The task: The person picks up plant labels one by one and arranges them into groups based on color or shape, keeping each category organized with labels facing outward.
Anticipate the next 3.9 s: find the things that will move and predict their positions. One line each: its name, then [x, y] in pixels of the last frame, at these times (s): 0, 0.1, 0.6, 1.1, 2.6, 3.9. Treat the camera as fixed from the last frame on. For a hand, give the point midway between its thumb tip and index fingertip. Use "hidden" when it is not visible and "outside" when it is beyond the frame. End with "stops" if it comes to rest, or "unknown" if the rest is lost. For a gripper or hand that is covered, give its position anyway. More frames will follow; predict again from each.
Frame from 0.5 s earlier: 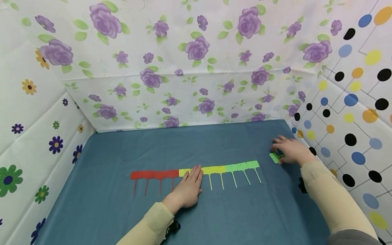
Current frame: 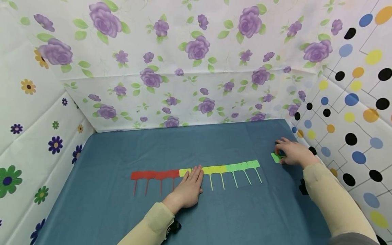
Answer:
green plant label: [276, 158] [277, 158] [276, 158] [276, 158] [265, 162] [265, 163]
right hand: [274, 159] [274, 158] [277, 159] [277, 160] [267, 168] [267, 164]

